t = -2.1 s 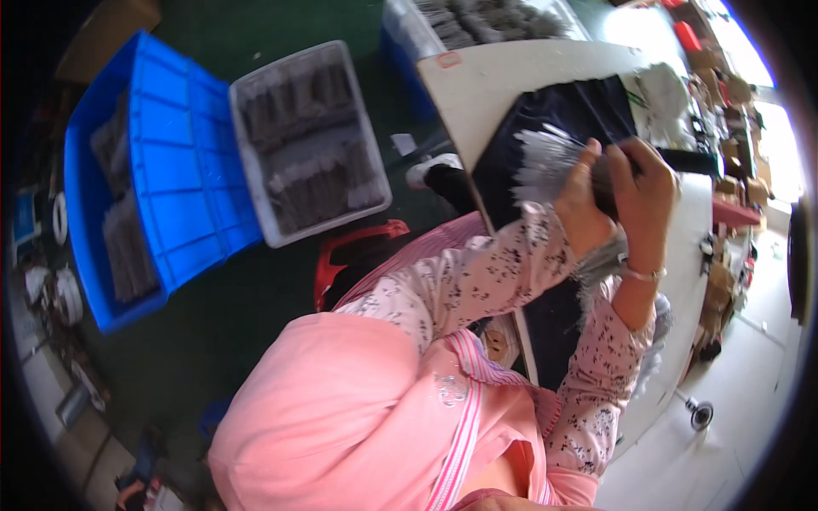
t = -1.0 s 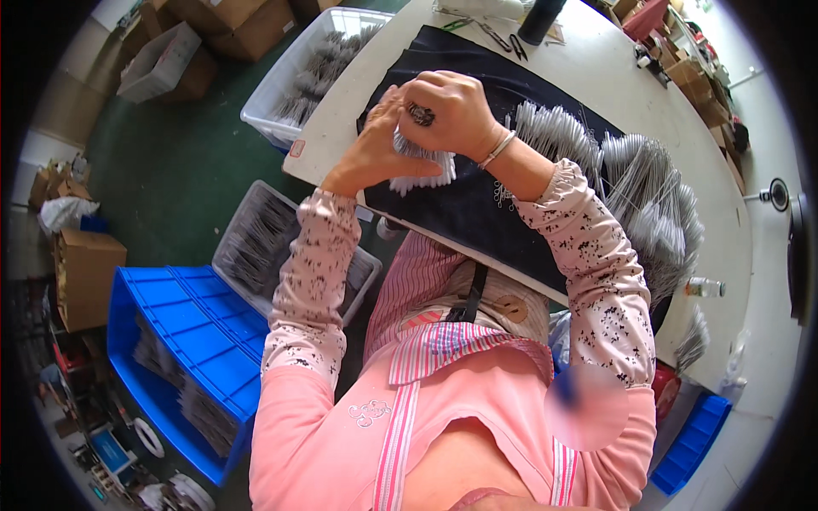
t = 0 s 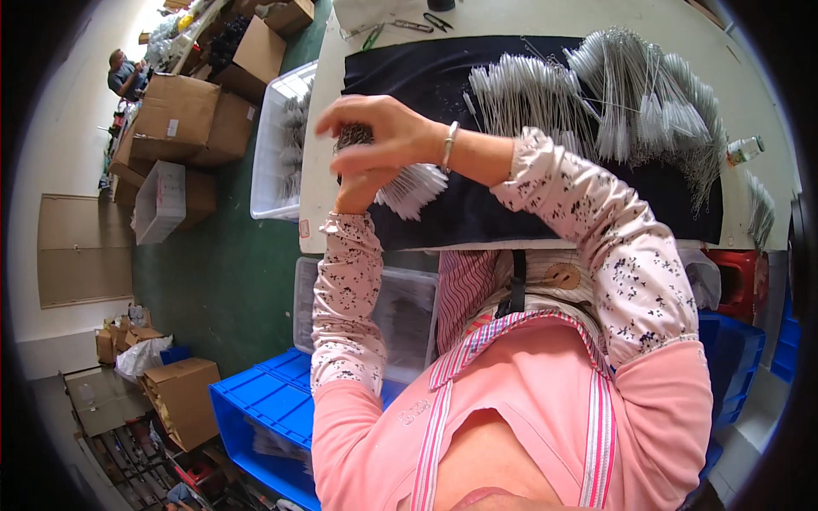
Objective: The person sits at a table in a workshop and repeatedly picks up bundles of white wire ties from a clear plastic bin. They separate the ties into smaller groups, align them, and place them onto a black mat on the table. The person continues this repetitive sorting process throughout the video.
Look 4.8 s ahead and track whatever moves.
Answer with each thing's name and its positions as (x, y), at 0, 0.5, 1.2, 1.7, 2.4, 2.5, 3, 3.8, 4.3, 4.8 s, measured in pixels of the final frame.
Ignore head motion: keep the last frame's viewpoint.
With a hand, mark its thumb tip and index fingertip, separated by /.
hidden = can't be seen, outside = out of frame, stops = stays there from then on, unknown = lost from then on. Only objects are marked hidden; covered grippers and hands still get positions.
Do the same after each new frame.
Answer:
bundle of white wire brushes: (392, 175) (273, 228) (401, 327) (414, 312) (418, 304) (419, 303) (420, 302) hidden hidden hidden
left hand: (396, 160)/(380, 131) (223, 236)/(227, 222) (389, 313)/(388, 322) (405, 303)/(407, 315) (423, 299)/(410, 319) (428, 301)/(417, 320) (421, 305)/(418, 325) (321, 325)/(319, 330) (371, 191)/(368, 180) (495, 121)/(475, 125)
right hand: (343, 148)/(330, 135) (397, 157)/(406, 147) (334, 252)/(310, 253) (332, 251)/(313, 251) (335, 250)/(319, 251) (339, 246)/(323, 249) (331, 246)/(311, 248) (334, 280)/(321, 271) (485, 174)/(489, 170) (570, 98)/(571, 96)

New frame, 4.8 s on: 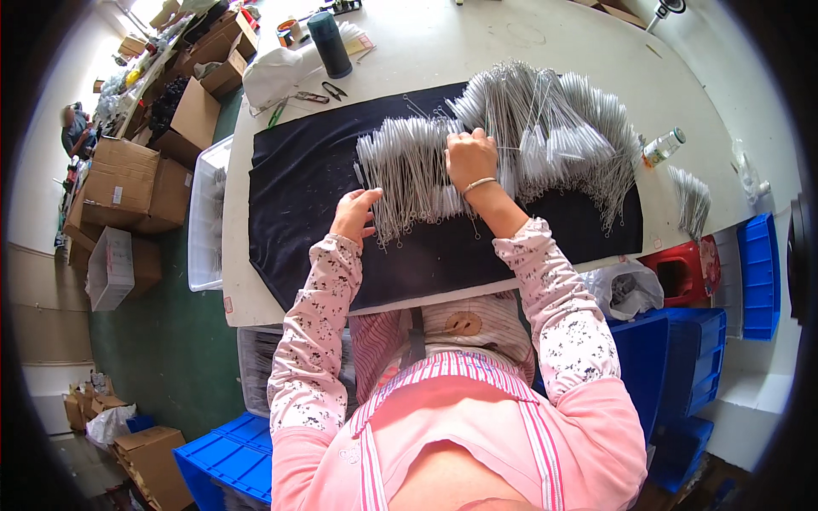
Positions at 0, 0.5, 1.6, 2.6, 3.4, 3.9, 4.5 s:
bundle of white wire brushes: (396, 175) (396, 175) (396, 175) (401, 165) (383, 163) (356, 166) (342, 177)
left hand: (379, 189)/(367, 192) (378, 188)/(369, 192) (378, 177)/(374, 191) (405, 188)/(383, 184) (390, 167)/(382, 176) (376, 173)/(361, 166) (363, 174)/(344, 172)
right hand: (454, 149)/(455, 146) (452, 138)/(456, 136) (418, 163)/(407, 155) (425, 166)/(420, 152) (396, 183)/(396, 182) (404, 182)/(400, 174) (376, 201)/(371, 187)

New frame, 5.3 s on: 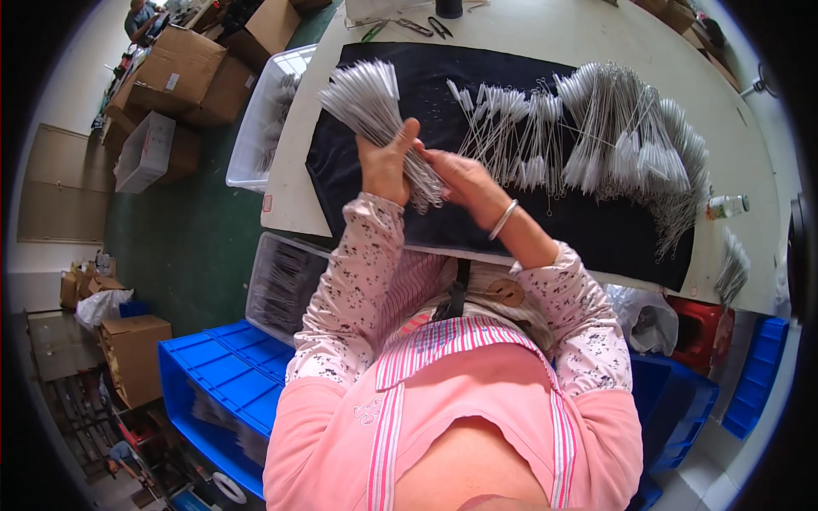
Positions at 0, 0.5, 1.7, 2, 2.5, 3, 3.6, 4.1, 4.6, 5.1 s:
bundle of white wire brushes: (381, 125) (388, 157) (399, 153) (402, 152) (397, 169) (400, 163) (364, 161) (379, 119) (368, 158) (394, 172)
left hand: (412, 123)/(390, 116) (409, 187)/(390, 162) (426, 132)/(416, 123) (429, 106)/(423, 102) (410, 127)/(402, 124) (400, 107)/(390, 105) (294, 169)/(306, 152) (441, 182)/(410, 149) (419, 198)/(420, 196) (426, 242)/(433, 216)
right hand: (435, 156)/(423, 164) (417, 221)/(418, 220) (347, 129)/(334, 113) (341, 135)/(329, 111) (344, 144)/(346, 132) (316, 154)/(345, 135) (347, 91)/(372, 91) (449, 115)/(443, 132) (426, 193)/(419, 193) (426, 181)/(415, 185)

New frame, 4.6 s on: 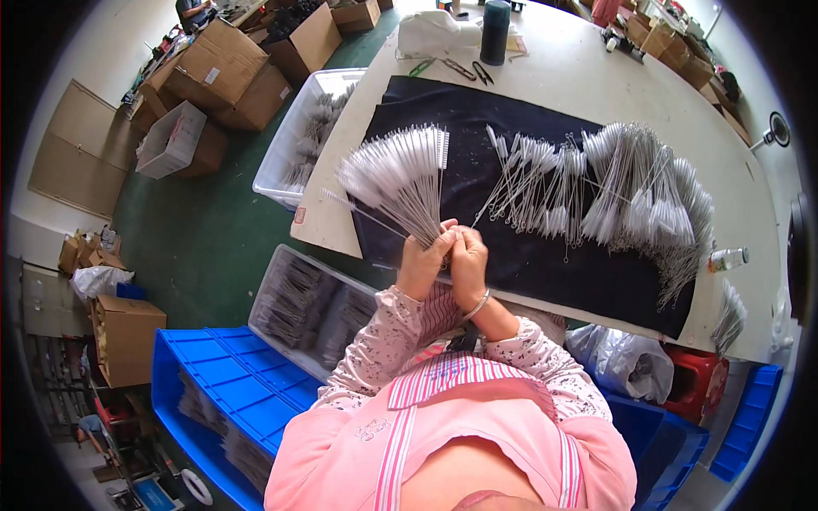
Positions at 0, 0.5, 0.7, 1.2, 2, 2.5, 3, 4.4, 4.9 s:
bundle of white wire brushes: (406, 189) (436, 204) (438, 209) (447, 212) (451, 215) (460, 248) (397, 152) (399, 163) (402, 167)
left hand: (451, 233)/(453, 231) (453, 274)/(462, 251) (452, 273)/(456, 246) (447, 272)/(443, 229) (458, 274)/(454, 239) (458, 320)/(471, 305) (401, 193)/(379, 191) (402, 188)/(364, 182) (415, 186)/(370, 158)
right hand: (457, 229)/(450, 229) (461, 218)/(449, 221) (463, 217)/(454, 221) (472, 219)/(466, 227) (471, 220)/(460, 221) (462, 254)/(426, 244) (499, 230)/(500, 226) (561, 175)/(566, 178) (577, 174)/(575, 183)

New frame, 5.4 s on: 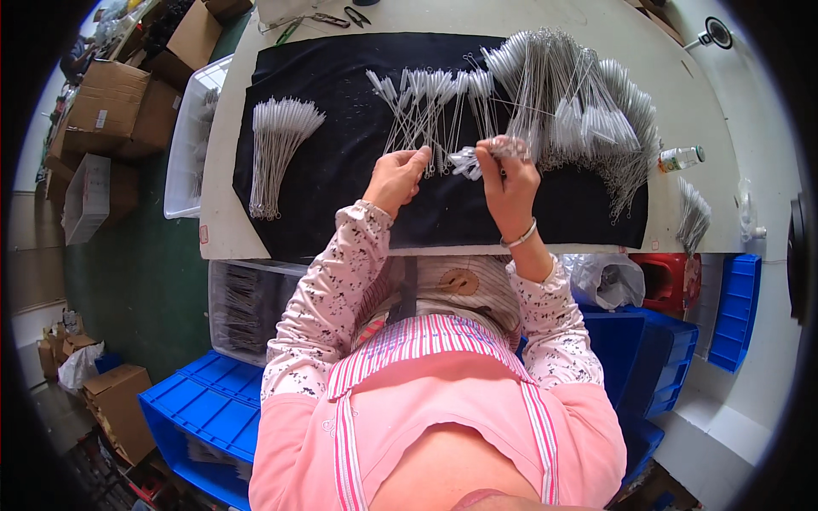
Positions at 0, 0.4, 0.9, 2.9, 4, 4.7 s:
bundle of white wire brushes: (486, 156) (491, 175) (461, 178) (348, 149) (400, 114) (399, 121)
left hand: (427, 149)/(430, 160) (408, 129)/(421, 134) (398, 196)/(427, 190) (351, 125)/(360, 127) (375, 104)/(382, 117) (398, 109)/(408, 119)
right hand: (479, 151)/(486, 147) (489, 174)/(491, 169) (450, 209)/(454, 196) (499, 59)/(481, 62) (418, 115)/(440, 102) (406, 120)/(407, 128)

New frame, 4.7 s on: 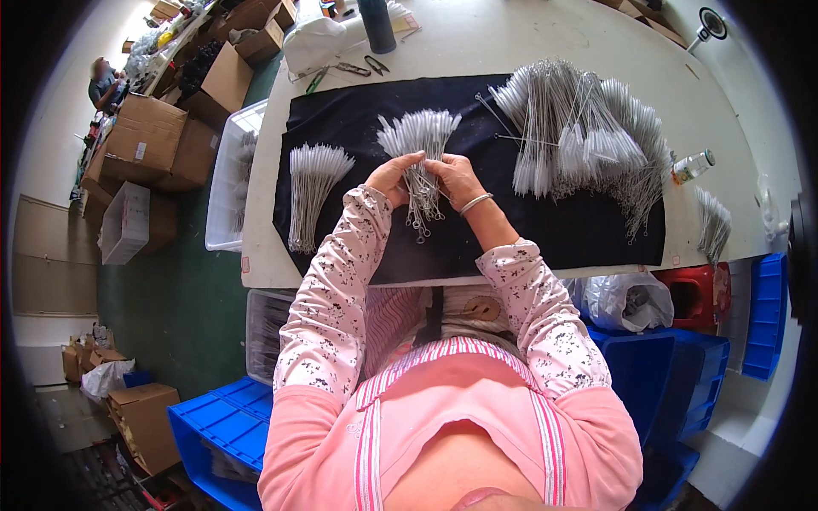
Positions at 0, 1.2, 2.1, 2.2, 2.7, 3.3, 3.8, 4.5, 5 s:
bundle of white wire brushes: (419, 164) (428, 197) (435, 198) (438, 199) (397, 207) (402, 215) (372, 221) (389, 227) (407, 201)
left hand: (417, 153)/(427, 161) (420, 201)/(447, 191) (448, 216)/(455, 206) (453, 230)/(461, 214) (417, 221)/(425, 214) (418, 234)/(432, 228) (388, 237)/(399, 223) (360, 214)/(399, 236) (440, 197)/(438, 187)
right hand: (426, 162)/(427, 169) (463, 230)/(453, 225) (497, 108)/(490, 116) (483, 109)/(479, 118) (475, 121)/(468, 123) (450, 120)/(442, 133) (405, 218)/(396, 168) (406, 232)/(397, 212) (444, 219)/(420, 165)

